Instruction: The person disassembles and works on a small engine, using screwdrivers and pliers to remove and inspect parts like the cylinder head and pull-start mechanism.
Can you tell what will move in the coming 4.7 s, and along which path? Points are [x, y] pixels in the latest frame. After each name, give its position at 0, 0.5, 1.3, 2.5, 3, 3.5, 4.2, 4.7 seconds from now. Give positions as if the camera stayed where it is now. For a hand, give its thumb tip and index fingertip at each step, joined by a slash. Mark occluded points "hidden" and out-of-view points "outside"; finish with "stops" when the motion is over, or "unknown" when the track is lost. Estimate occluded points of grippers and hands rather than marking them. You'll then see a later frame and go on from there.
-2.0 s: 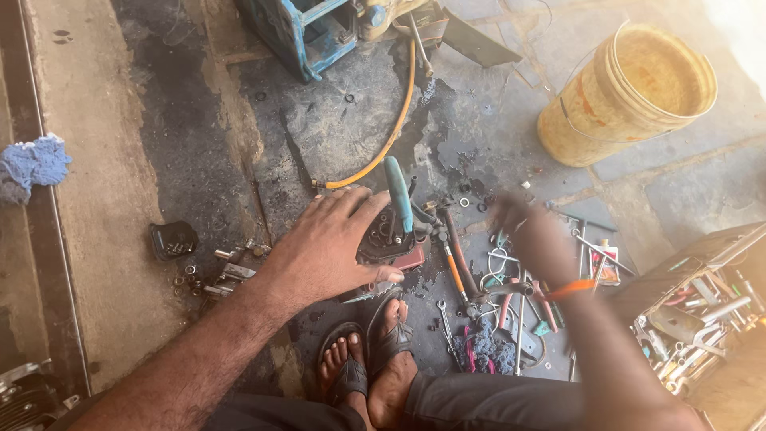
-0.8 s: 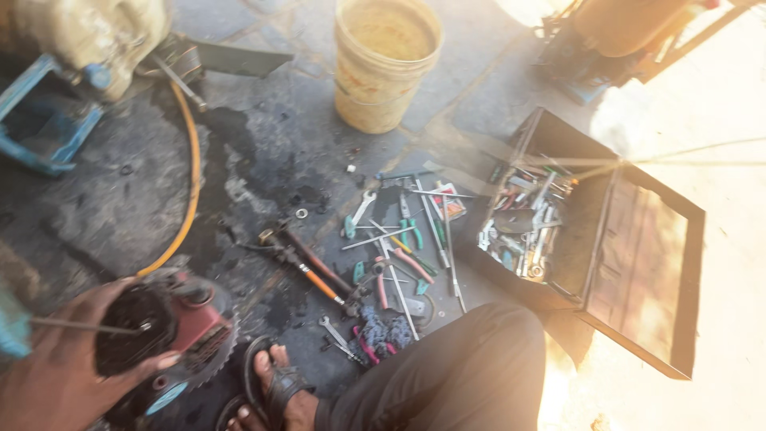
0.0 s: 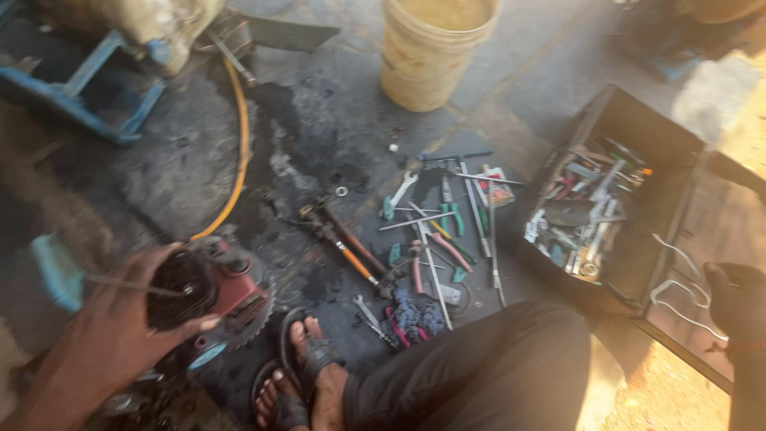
teal T-handle wrench: [74, 275] [74, 275] [74, 275] [74, 275] [107, 297] [117, 274] [73, 277] [124, 281]
small engine with red cover: [225, 305] [209, 298] [178, 295] [185, 332] [190, 320] [203, 307] [191, 317] [198, 313]
black air filter housing with carburetor: [182, 291] [172, 281] [124, 287] [166, 310] [188, 297] [200, 282] hidden hidden
black device with white cable: [706, 291] [654, 288] [638, 291] hidden hidden hidden hidden hidden
left hand: [209, 321]/[168, 242] [204, 316]/[159, 238] [173, 314]/[134, 245] [185, 305]/[188, 281] [196, 307]/[185, 265] [223, 305]/[194, 247] [196, 289]/[196, 280] [202, 286]/[203, 270]
right hand: [687, 262]/[691, 267] [425, 296]/[425, 295] [657, 287]/[661, 289] [223, 303]/[230, 221] [124, 283]/[94, 250] [147, 281]/[114, 249] [119, 290]/[64, 278] [107, 255]/[103, 218]

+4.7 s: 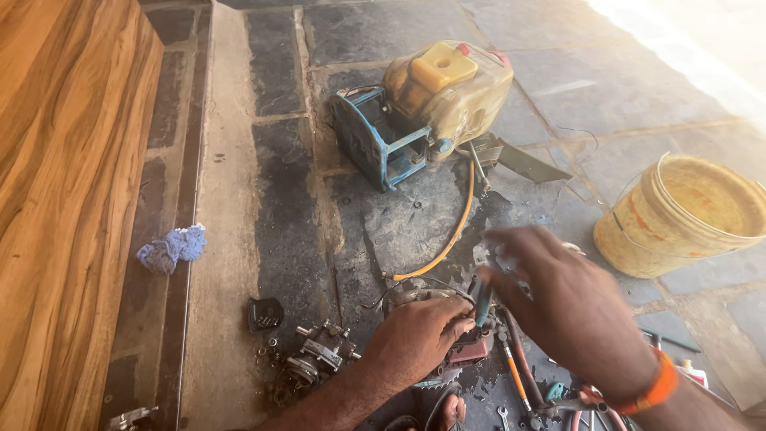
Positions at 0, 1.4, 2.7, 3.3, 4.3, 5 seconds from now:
teal T-handle wrench: [483, 299] [484, 280] [487, 300] [474, 306] [488, 251] hidden
left hand: [472, 324]/[468, 310] [473, 318]/[468, 312] [469, 324]/[464, 313] [465, 359]/[445, 276] [463, 359]/[445, 286] [489, 353]/[443, 283]
right hand: [478, 276]/[480, 249] [481, 287]/[468, 268] [489, 285]/[480, 277] [474, 315]/[450, 303] [484, 259]/[479, 233] [460, 279]/[460, 258]

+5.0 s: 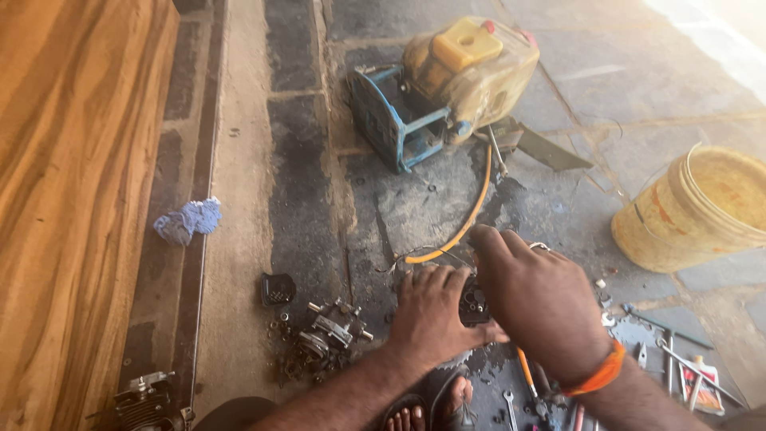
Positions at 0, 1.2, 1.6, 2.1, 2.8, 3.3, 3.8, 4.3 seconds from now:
teal T-handle wrench: hidden [491, 259] [481, 237] [485, 248] [489, 261] [497, 254] [496, 258] [503, 249]
left hand: [503, 339]/[458, 268] [501, 337]/[476, 275] [496, 283]/[473, 255] [482, 276]/[487, 268] [484, 280]/[472, 277] [479, 284]/[477, 279] [478, 283]/[465, 283] [479, 283]/[478, 275]
right hand: [482, 263]/[483, 242] [482, 275]/[464, 239] [502, 260]/[467, 243] [506, 258]/[479, 247] [479, 287]/[488, 264] [485, 275]/[480, 260] [477, 274]/[485, 271] [478, 278]/[484, 246]

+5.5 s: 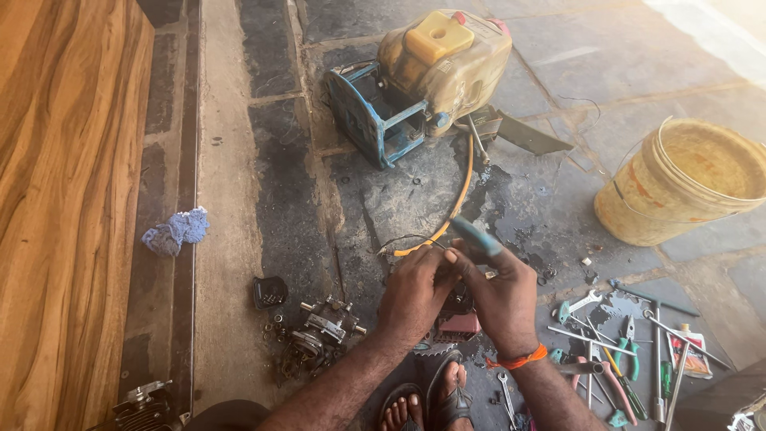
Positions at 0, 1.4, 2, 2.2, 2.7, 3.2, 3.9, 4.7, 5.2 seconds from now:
teal T-handle wrench: [475, 237] [475, 238] [481, 234] [478, 242] [468, 240] [485, 227] [485, 245] [477, 257] [471, 257]
left hand: [459, 271]/[449, 264] [462, 274]/[462, 264] [459, 281]/[463, 265] [461, 272]/[454, 257] [456, 272]/[452, 265] [460, 285]/[451, 260] [458, 298]/[459, 287] [455, 298]/[458, 286] [467, 301]/[451, 280]
right hand: [451, 259]/[461, 248] [458, 267]/[457, 242] [462, 260]/[458, 227] [452, 265]/[460, 238] [453, 267]/[464, 241] [467, 255]/[463, 237] [468, 271]/[468, 254] [456, 283]/[463, 261] [451, 284]/[460, 275]

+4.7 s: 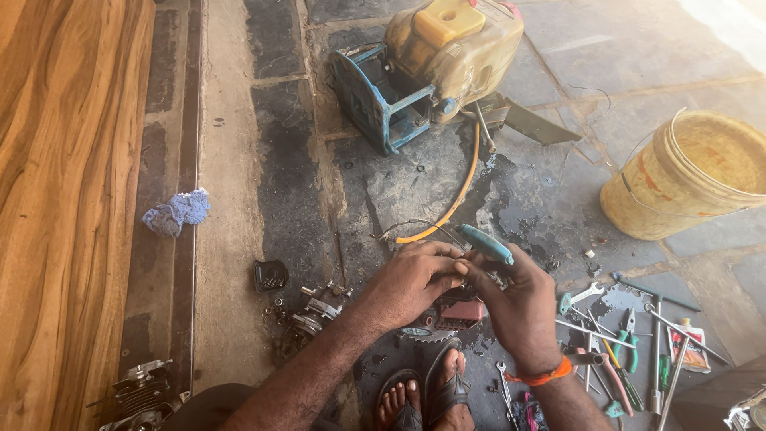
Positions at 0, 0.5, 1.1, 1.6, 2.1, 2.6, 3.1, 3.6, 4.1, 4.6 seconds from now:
teal T-handle wrench: [485, 244] [479, 244] [482, 245] [492, 247] [486, 244] [492, 246] [489, 243] [472, 237] [486, 236] [634, 268]
black air filter housing with carburetor: [458, 287] [454, 287] [455, 288] [459, 293] [457, 286] [456, 282] [456, 280] [459, 290] [463, 287] [439, 258]
left hand: [460, 286]/[463, 274] [472, 289]/[457, 268] [473, 286]/[462, 260] [472, 292]/[471, 278] [468, 306]/[467, 276] [471, 299]/[467, 263] [475, 309]/[459, 250] [481, 325]/[453, 261] [481, 326]/[456, 259] [445, 262]/[448, 239]
right hand: [462, 270]/[470, 248] [457, 271]/[467, 262] [460, 270]/[471, 248] [461, 274]/[461, 247] [470, 277]/[468, 246] [469, 268]/[468, 233] [466, 265]/[470, 249] [465, 271]/[462, 253] [463, 267]/[465, 251] [585, 287]/[581, 279]

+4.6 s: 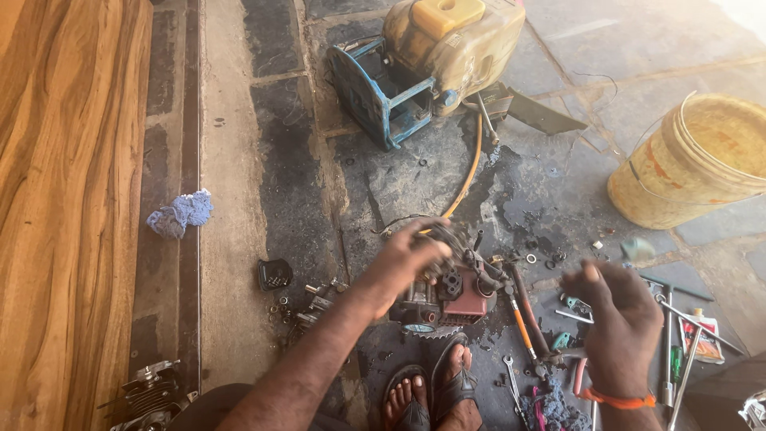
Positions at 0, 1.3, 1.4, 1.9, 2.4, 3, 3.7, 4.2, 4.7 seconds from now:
teal T-handle wrench: [636, 251] [553, 356] [555, 354] hidden hidden [534, 342] [482, 413] [504, 384] [534, 344]
small engine with red cover: [445, 295] [445, 295] [445, 295] [445, 295] [445, 295] [431, 282] [439, 287] [442, 293] [436, 295]
black air filter housing with carburetor: [436, 249] [259, 278] [267, 277] [309, 261] stops
left hand: [444, 253]/[446, 230] [267, 260]/[267, 268] [280, 266]/[276, 266] [330, 276]/[303, 247] [348, 258]/[326, 222] [431, 317]/[354, 248] [432, 328]/[371, 268] [430, 335]/[381, 265] [428, 334]/[383, 260]
right hand: [586, 273]/[582, 265] [531, 373]/[532, 373] [531, 374]/[532, 372] [528, 401]/[529, 390] [520, 393]/[525, 386] [536, 371]/[526, 355] [487, 420]/[493, 409] [489, 403]/[495, 395] [539, 342]/[523, 343]

